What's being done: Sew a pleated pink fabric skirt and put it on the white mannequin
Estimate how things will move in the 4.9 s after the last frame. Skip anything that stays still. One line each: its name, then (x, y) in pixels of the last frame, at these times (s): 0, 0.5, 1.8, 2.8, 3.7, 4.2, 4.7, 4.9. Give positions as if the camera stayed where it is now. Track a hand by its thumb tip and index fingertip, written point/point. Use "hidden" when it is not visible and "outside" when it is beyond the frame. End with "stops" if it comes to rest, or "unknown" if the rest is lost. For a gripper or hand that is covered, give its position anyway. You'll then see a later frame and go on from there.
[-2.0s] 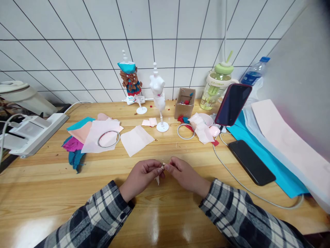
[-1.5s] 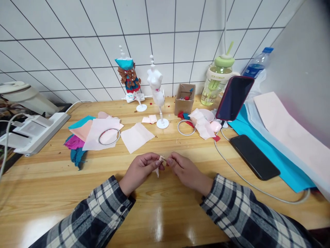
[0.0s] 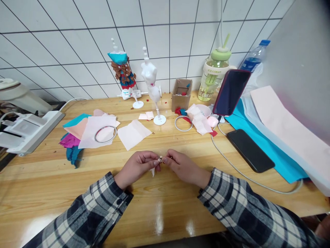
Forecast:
black thread snips: (162, 161) (160, 163) (161, 159) (163, 157) (168, 160) (170, 168) (171, 166) (182, 157)
right hand: (162, 158)/(168, 164) (160, 160)/(166, 165) (162, 157)/(167, 164) (163, 158)/(169, 163) (158, 167)/(162, 157) (165, 162)/(167, 163) (163, 162)/(167, 164) (174, 148)/(174, 144)

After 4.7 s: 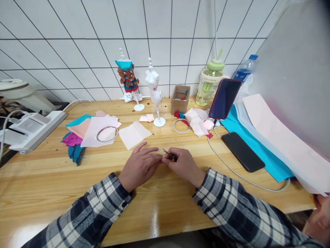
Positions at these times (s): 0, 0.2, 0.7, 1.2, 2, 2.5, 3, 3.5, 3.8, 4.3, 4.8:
black thread snips: (171, 155) (180, 145) (190, 141) (196, 145) stops
left hand: (157, 161)/(164, 160) (156, 160)/(161, 160) (160, 157)/(160, 159) (160, 158)/(160, 159) (162, 163)/(163, 164) (161, 164)/(163, 165) (163, 165)/(162, 167) (161, 157)/(161, 158) (160, 155)/(160, 157) stops
right hand: (163, 161)/(165, 163) (172, 147)/(173, 144) (185, 141)/(185, 138) (181, 141)/(182, 142) (166, 158)/(165, 159) (166, 158)/(166, 160) (166, 160)/(160, 158) (169, 152)/(168, 154) (159, 158)/(161, 158) (162, 151)/(163, 153) (159, 152)/(162, 152)

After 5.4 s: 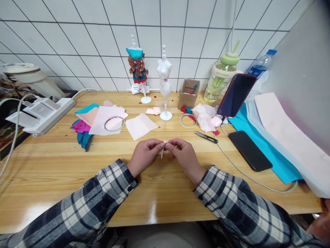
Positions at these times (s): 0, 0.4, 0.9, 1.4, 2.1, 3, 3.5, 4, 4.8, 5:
small pleated pink fabric: (163, 147) (162, 149) (161, 149) (165, 148) (164, 149) (165, 150) (161, 149) (159, 149) (167, 159) (166, 157)
left hand: (166, 144)/(166, 149) (166, 146)/(165, 149) (166, 145)/(164, 149) (166, 148)/(159, 144) (166, 148)/(165, 150) (166, 149)/(166, 150) (164, 145)/(163, 147) (162, 146)/(161, 147) (166, 159)/(167, 162) (163, 158)/(165, 160)
right hand: (166, 145)/(166, 146) (165, 147)/(166, 149) (167, 144)/(168, 144) (168, 145)/(176, 129) (168, 145)/(172, 132) (167, 149)/(168, 150) (166, 148)/(166, 148) (169, 147)/(167, 148) (167, 155)/(166, 156) (169, 155)/(168, 155)

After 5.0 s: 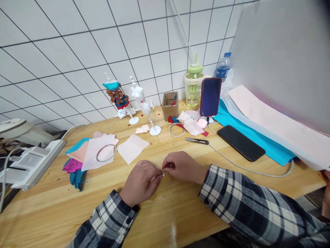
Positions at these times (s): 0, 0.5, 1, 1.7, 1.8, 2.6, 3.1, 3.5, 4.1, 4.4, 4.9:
small pleated pink fabric: (163, 174) (157, 171) (161, 170) (161, 171) (160, 171) (156, 178) (159, 177) (159, 177) (152, 159) (155, 163) (161, 170)
left hand: (160, 176)/(163, 177) (158, 165)/(158, 169) (159, 171)/(160, 172) (158, 172)/(160, 172) (158, 172)/(160, 173) (160, 170)/(160, 171) (164, 170)/(164, 171) (163, 169)/(163, 171) (154, 160)/(151, 155) (150, 161)/(150, 157) (156, 163)/(156, 159)
right hand: (166, 170)/(164, 171) (163, 168)/(165, 171) (163, 168)/(162, 169) (163, 168)/(163, 167) (162, 170)/(162, 170) (165, 167)/(160, 169) (161, 162)/(164, 168) (162, 166)/(164, 168) (154, 164)/(155, 160) (159, 164)/(160, 162) (160, 168)/(159, 161)

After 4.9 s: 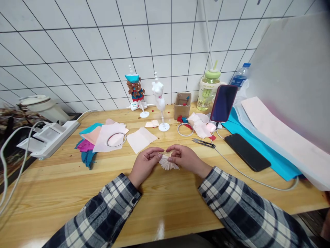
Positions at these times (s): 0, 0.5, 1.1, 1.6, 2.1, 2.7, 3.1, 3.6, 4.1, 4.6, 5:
small pleated pink fabric: (168, 163) (168, 157) (165, 157) (166, 155) (166, 156) (167, 164) (167, 162) (167, 160) (166, 153) (165, 159) (165, 159)
left hand: (164, 155)/(164, 152) (169, 163)/(166, 149) (171, 163)/(167, 146) (166, 156)/(161, 144) (165, 155)/(161, 144) (166, 158)/(163, 145) (166, 157)/(162, 144) (164, 154)/(159, 142) (167, 159)/(159, 142) (164, 156)/(162, 145) (161, 153)/(159, 143)
right hand: (166, 160)/(166, 155) (169, 155)/(168, 151) (168, 154)/(169, 152) (167, 157)/(170, 156) (166, 160)/(168, 160) (167, 159)/(168, 158) (166, 159)/(168, 157) (167, 157)/(169, 150) stops

